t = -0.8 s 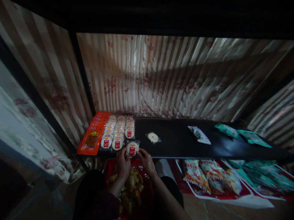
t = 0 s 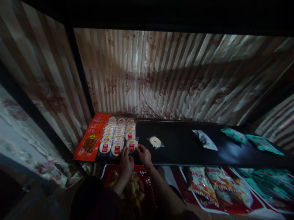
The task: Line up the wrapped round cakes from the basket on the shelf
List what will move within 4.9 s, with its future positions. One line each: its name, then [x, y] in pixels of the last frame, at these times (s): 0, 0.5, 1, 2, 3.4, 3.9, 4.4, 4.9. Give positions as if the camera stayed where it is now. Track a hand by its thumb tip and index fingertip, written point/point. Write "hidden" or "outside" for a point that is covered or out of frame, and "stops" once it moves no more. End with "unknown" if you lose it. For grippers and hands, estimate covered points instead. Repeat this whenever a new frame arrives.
wrapped round white cake with red label: [132, 145] [132, 142] [132, 141] [131, 139] stops
left hand: [129, 157]/[130, 147] [131, 157]/[133, 147] [130, 156]/[133, 148] [132, 153]/[132, 144] [132, 152]/[132, 144] [131, 153]/[132, 143] [120, 156]/[116, 147] [116, 152]/[112, 143]
right hand: [137, 148]/[136, 147] [136, 144]/[135, 144] [137, 143]/[135, 143] [136, 143]/[136, 140] [137, 145]/[137, 140] [134, 148]/[132, 142] stops

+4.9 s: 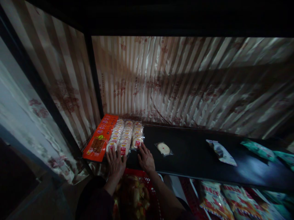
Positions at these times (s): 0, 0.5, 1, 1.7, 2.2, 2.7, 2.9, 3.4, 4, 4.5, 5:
left hand: [123, 155]/[119, 146] [123, 152]/[119, 144] [122, 153]/[119, 144] [124, 152]/[120, 144] [124, 153]/[120, 144] [124, 153]/[120, 143] [124, 153]/[121, 143] [124, 153]/[120, 144] [120, 193]/[120, 179] outside/[127, 212] [120, 208]/[120, 193]
right hand: [140, 155]/[139, 145] [140, 155]/[138, 145] [140, 155]/[139, 146] [139, 141]/[141, 137] [143, 135]/[145, 133] [143, 131]/[144, 130] unknown

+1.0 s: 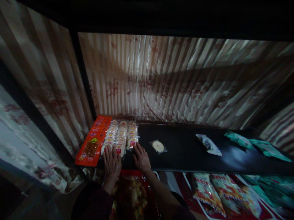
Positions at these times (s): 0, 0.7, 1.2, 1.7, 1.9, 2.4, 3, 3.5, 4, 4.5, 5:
left hand: [118, 155]/[114, 146] [119, 154]/[115, 145] [119, 155]/[115, 146] [119, 155]/[115, 145] [119, 155]/[116, 145] [120, 155]/[115, 146] [117, 197]/[116, 182] outside/[125, 214] [118, 212]/[117, 196] [117, 219]/[120, 203] [116, 218]/[119, 204]
right hand: [136, 155]/[134, 146] [134, 141]/[136, 136] [138, 135]/[140, 132] [138, 131]/[138, 129] unknown

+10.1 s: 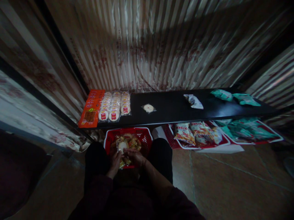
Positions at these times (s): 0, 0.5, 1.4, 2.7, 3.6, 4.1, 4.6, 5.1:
wrapped round white cake with red label: [123, 147] [122, 146] [126, 149] [128, 140] [129, 126] [128, 118] [128, 115] [127, 113]
left hand: [121, 150]/[123, 152] [120, 150]/[122, 150] [124, 158]/[126, 149] [122, 144]/[123, 139] [121, 131]/[123, 127] [123, 125]/[123, 119] [124, 124]/[125, 116] [126, 122]/[127, 114]
right hand: [127, 154]/[125, 151] [128, 153]/[126, 150] [131, 148]/[130, 149] [132, 141]/[131, 138] [132, 126]/[132, 124] [132, 118]/[131, 117] [132, 115]/[131, 115] [131, 114]/[130, 113]

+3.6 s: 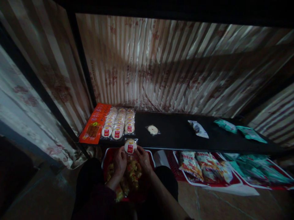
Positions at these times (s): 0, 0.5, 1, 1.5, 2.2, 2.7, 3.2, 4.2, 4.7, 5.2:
wrapped round white cake with red label: [130, 147] [131, 138] [131, 134] [130, 132] stops
left hand: [123, 152]/[125, 147] [125, 146]/[126, 138] [126, 144]/[128, 136] [128, 142]/[131, 134] [130, 141]/[130, 133] [130, 142]/[129, 133] [130, 142]/[129, 132] [122, 165]/[128, 153] [123, 163]/[127, 154] [124, 167]/[128, 158]
right hand: [135, 149]/[134, 146] [136, 139]/[134, 138] [135, 135]/[134, 135] [134, 134]/[133, 133] [135, 133]/[135, 130] [134, 132]/[134, 129] [136, 133]/[136, 130] [134, 159]/[131, 156] [131, 159]/[130, 153] [129, 164]/[127, 160]

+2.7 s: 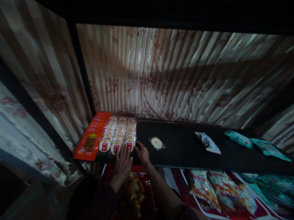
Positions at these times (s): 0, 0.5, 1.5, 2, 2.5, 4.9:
left hand: [130, 158]/[130, 147] [131, 158]/[130, 147] [121, 186]/[128, 171] [122, 183]/[127, 172] [123, 187]/[128, 175] [122, 188]/[123, 189]
right hand: [135, 146]/[135, 141] [137, 147]/[137, 144] [134, 179]/[131, 174] [131, 178]/[131, 170] [130, 184]/[127, 178] [135, 202]/[132, 201]

